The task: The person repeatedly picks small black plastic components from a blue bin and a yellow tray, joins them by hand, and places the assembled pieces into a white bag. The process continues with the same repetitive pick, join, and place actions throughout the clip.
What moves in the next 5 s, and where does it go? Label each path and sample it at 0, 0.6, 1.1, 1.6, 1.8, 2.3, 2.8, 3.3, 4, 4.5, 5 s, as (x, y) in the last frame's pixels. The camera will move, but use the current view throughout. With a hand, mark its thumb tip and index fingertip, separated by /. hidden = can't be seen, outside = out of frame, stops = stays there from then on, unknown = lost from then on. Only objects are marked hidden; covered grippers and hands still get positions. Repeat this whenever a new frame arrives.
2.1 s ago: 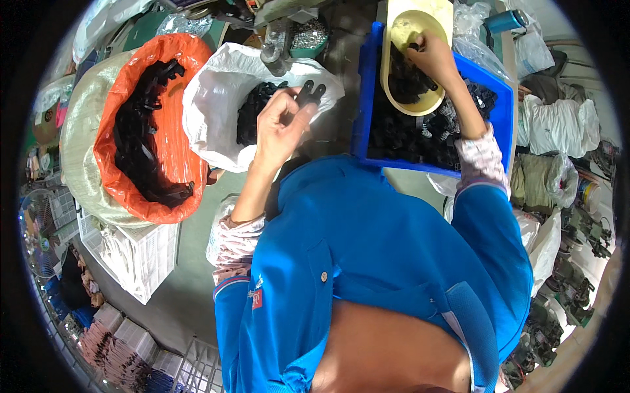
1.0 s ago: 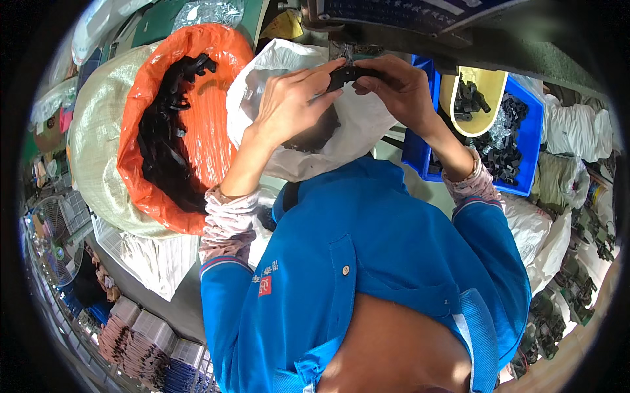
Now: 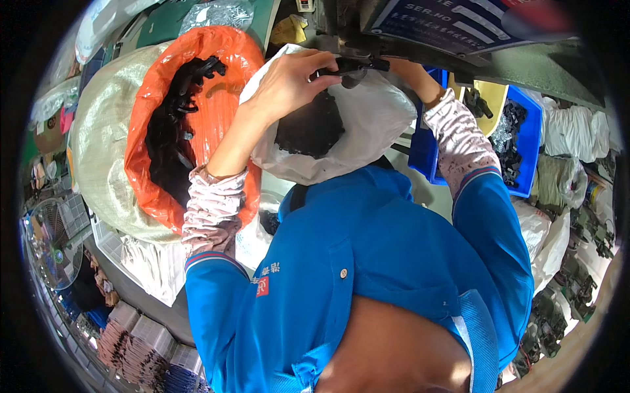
black curved plastic handle: hidden hidden hidden (293, 151) (348, 154) (440, 148) (461, 158) (443, 159) (423, 150) (399, 154) (389, 141)
small metal spring: hidden hidden hidden hidden hidden (475, 141) (474, 166) (461, 154) (449, 152) (422, 152) (414, 141)
small black plastic slider block: hidden hidden hidden hidden hidden hidden hidden hidden (454, 157) (435, 153) (426, 140)
left hand: (335, 80)/(331, 67) (244, 174)/(237, 161) (216, 194)/(210, 182) (272, 149)/(285, 127) (344, 137)/(356, 124) (458, 157)/(457, 147) (476, 166)/(473, 161) (459, 152)/(457, 146) (443, 153)/(442, 144) (419, 155)/(415, 149) (414, 143)/(410, 139)
right hand: (387, 54)/(379, 42) (389, 37)/(388, 30) (376, 45)/(369, 41) (336, 51)/(332, 48) (352, 80)/(349, 70) (474, 147)/(477, 137) (481, 165)/(472, 158) (461, 142)/(468, 131) (457, 162)/(451, 145) (441, 161)/(432, 144) (435, 144)/(428, 130)

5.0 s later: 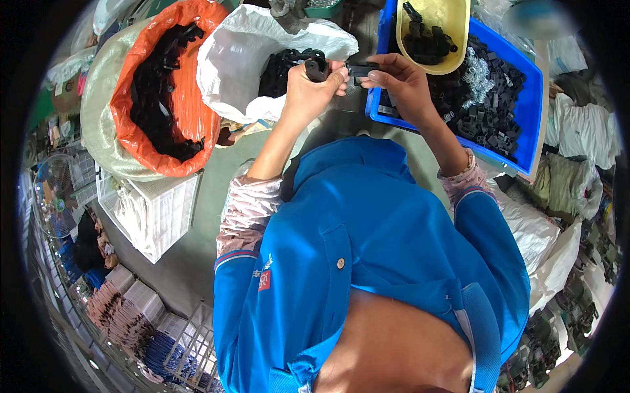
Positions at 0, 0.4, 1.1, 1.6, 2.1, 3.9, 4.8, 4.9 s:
black curved plastic handle: (316, 71) (318, 88) (347, 110) (351, 114) (355, 109) (280, 37) (265, 9) (268, 8)
small metal spring: (348, 71) (369, 60) (371, 78) (374, 85) hidden hidden hidden hidden
small black plastic slider block: (363, 70) (381, 59) (381, 68) (382, 74) (378, 78) hidden hidden hidden
short black plastic connector: hidden hidden hidden hidden hidden (316, 21) (309, 6) (299, 1)
left hand: (346, 71)/(344, 70) (332, 70)/(337, 69) (358, 93)/(367, 81) (363, 99)/(369, 88) (366, 93)/(369, 86) (279, 53)/(271, 48) (262, 19)/(262, 6) (261, 21)/(259, 12)
right hand: (373, 73)/(367, 60) (395, 59)/(382, 48) (394, 60)/(383, 52) (392, 66)/(383, 60) (387, 73)/(382, 66) (306, 30)/(303, 20) (307, 8)/(307, 1) (332, 5)/outside

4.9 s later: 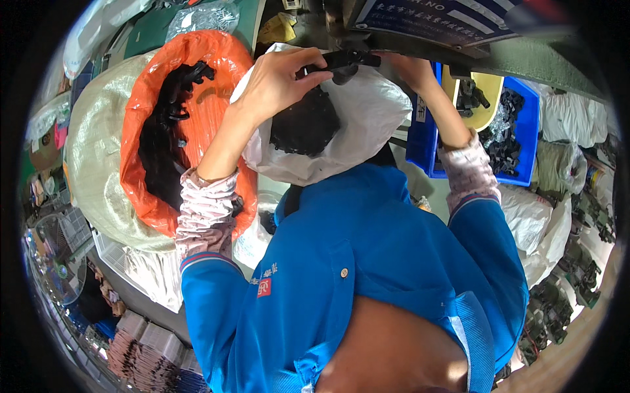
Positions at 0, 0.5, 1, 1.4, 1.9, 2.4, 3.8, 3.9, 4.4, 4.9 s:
black curved plastic handle: (330, 62) (326, 85) hidden hidden hidden hidden hidden hidden hidden hidden
short black plastic connector: (369, 60) (353, 67) hidden hidden hidden hidden hidden hidden hidden hidden
black curved plastic handle: hidden hidden hidden (211, 182) (173, 173) (350, 140) (441, 145) (441, 142) (405, 151) (393, 142)
small metal spring: hidden hidden hidden hidden hidden hidden (459, 149) (460, 152) (426, 148) hidden
left hand: (324, 78)/(318, 64) (325, 97)/(316, 79) (218, 200)/(216, 192) (216, 186)/(205, 180) (153, 179)/(153, 168) (364, 117)/(361, 115) (456, 145)/(454, 144) (456, 149)/(454, 147) (421, 147)/(418, 143) (418, 147)/(414, 139)
right hand: (376, 52)/(372, 43) (384, 48)/(377, 36) (380, 42)/(375, 34) (366, 42)/(364, 44) (355, 47)/(355, 47) (409, 141)/(411, 132) (478, 147)/(480, 140) (470, 148)/(467, 147) (461, 147)/(464, 138) (437, 139)/(437, 126)

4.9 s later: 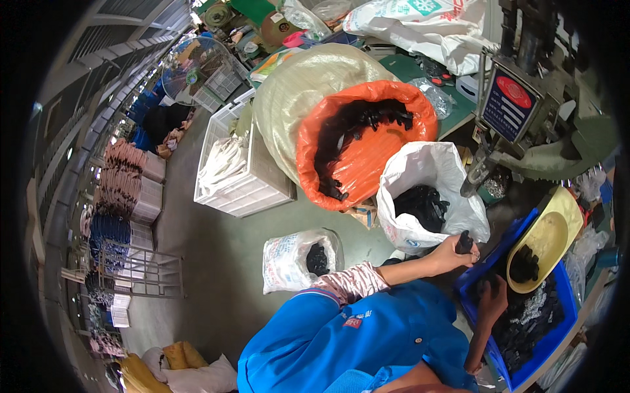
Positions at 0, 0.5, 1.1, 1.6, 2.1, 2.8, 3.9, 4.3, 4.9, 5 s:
black curved plastic handle: (464, 244) (464, 251) (464, 254) (457, 230) (453, 213) (445, 243) (452, 258) (468, 249) (469, 235) (473, 237)
small black plastic slider block: hidden (475, 271) (478, 256) (477, 242) (476, 234) (490, 237) (479, 246) hidden hidden hidden
left hand: (475, 260)/(476, 255) (469, 263)/(473, 253) (465, 257)/(472, 248) (465, 235)/(469, 228) (464, 223)/(463, 219) (461, 240)/(465, 240) (466, 257)/(472, 248) (469, 260)/(477, 240) (470, 246)/(468, 238) (472, 246)/(471, 238)
right hand: (486, 283)/(494, 274) (482, 275)/(482, 266) (481, 264)/(482, 254) (483, 248)/(481, 239) (483, 240)/(480, 232) (503, 240)/(499, 232) (487, 246)/(487, 241) (482, 252)/(479, 252) (525, 266)/(532, 261) (536, 270)/(542, 264)

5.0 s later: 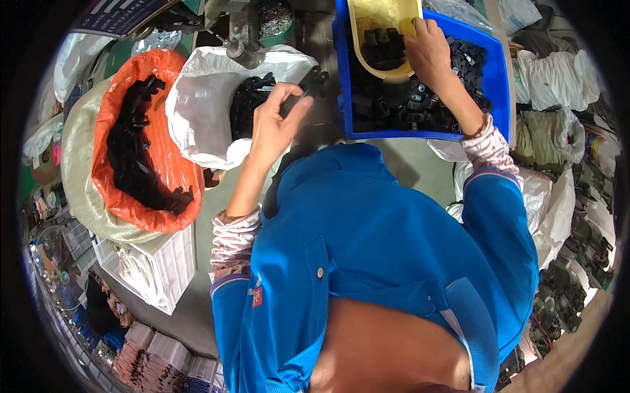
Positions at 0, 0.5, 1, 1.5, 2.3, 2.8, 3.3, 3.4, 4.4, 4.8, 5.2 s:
black curved plastic handle: (298, 94) (272, 84) (246, 81) (230, 65) (223, 51) (225, 50) hidden hidden hidden hidden hidden
short black plastic connector: (406, 41) (342, 42) (274, 56) (256, 48) (260, 38) (246, 37) hidden hidden hidden hidden hidden
black curved plastic handle: hidden hidden hidden hidden hidden hidden (154, 84) (160, 83) (179, 117) (247, 112) (349, 105)
left hand: (307, 102)/(297, 97) (280, 92)/(269, 91) (254, 93)/(241, 95) (228, 82)/(216, 84) (220, 66)/(215, 58) (224, 65)/(220, 54) (158, 81)/(156, 78) (153, 81)/(154, 81) (196, 124)/(183, 111) (270, 100)/(261, 101) (375, 108)/(376, 102)
right hand: (405, 42)/(406, 33) (361, 42)/(345, 37) (282, 56)/(277, 49) (252, 57)/(248, 46) (257, 33)/(258, 29) (289, 33)/(288, 23) (289, 22)/(295, 14) (291, 22)/(295, 15) (222, 43)/(226, 38) (392, 104)/(392, 93) (421, 108)/(423, 98)

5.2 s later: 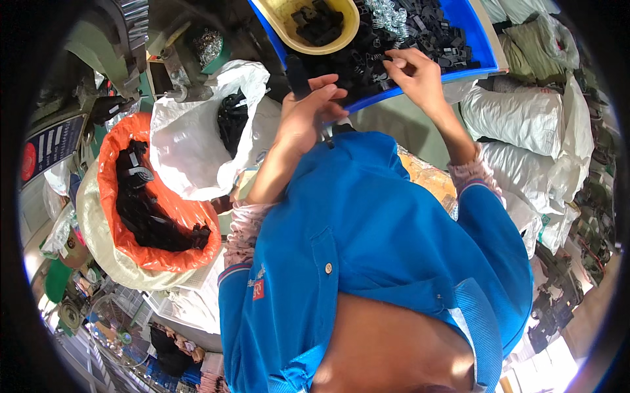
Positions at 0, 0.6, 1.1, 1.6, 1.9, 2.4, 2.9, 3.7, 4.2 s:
black curved plastic handle: (306, 94) (279, 101) (270, 110) (269, 108) (255, 111) (242, 115) (242, 110) (282, 131) (291, 132)
small metal spring: hidden hidden hidden (292, 95) (275, 94) (269, 90) (275, 92) (291, 75) (291, 95)
small black plastic slider block: hidden hidden hidden (301, 91) (282, 91) (284, 88) (289, 84) (293, 61) (291, 80)
left hand: (331, 87)/(334, 79) (304, 88)/(303, 79) (301, 103)/(292, 88) (300, 105)/(290, 91) (283, 98)/(271, 87) (266, 99)/(263, 96) (271, 96)/(269, 94) (285, 117)/(282, 96) (298, 117)/(291, 96)
right hand: (386, 66)/(385, 53) (389, 61)/(384, 58) (388, 58)/(382, 55) (306, 91)/(295, 86) (291, 89)/(272, 78) (301, 79)/(285, 79) (301, 82)/(287, 74) (305, 45)/(288, 43) (294, 66)/(282, 64)

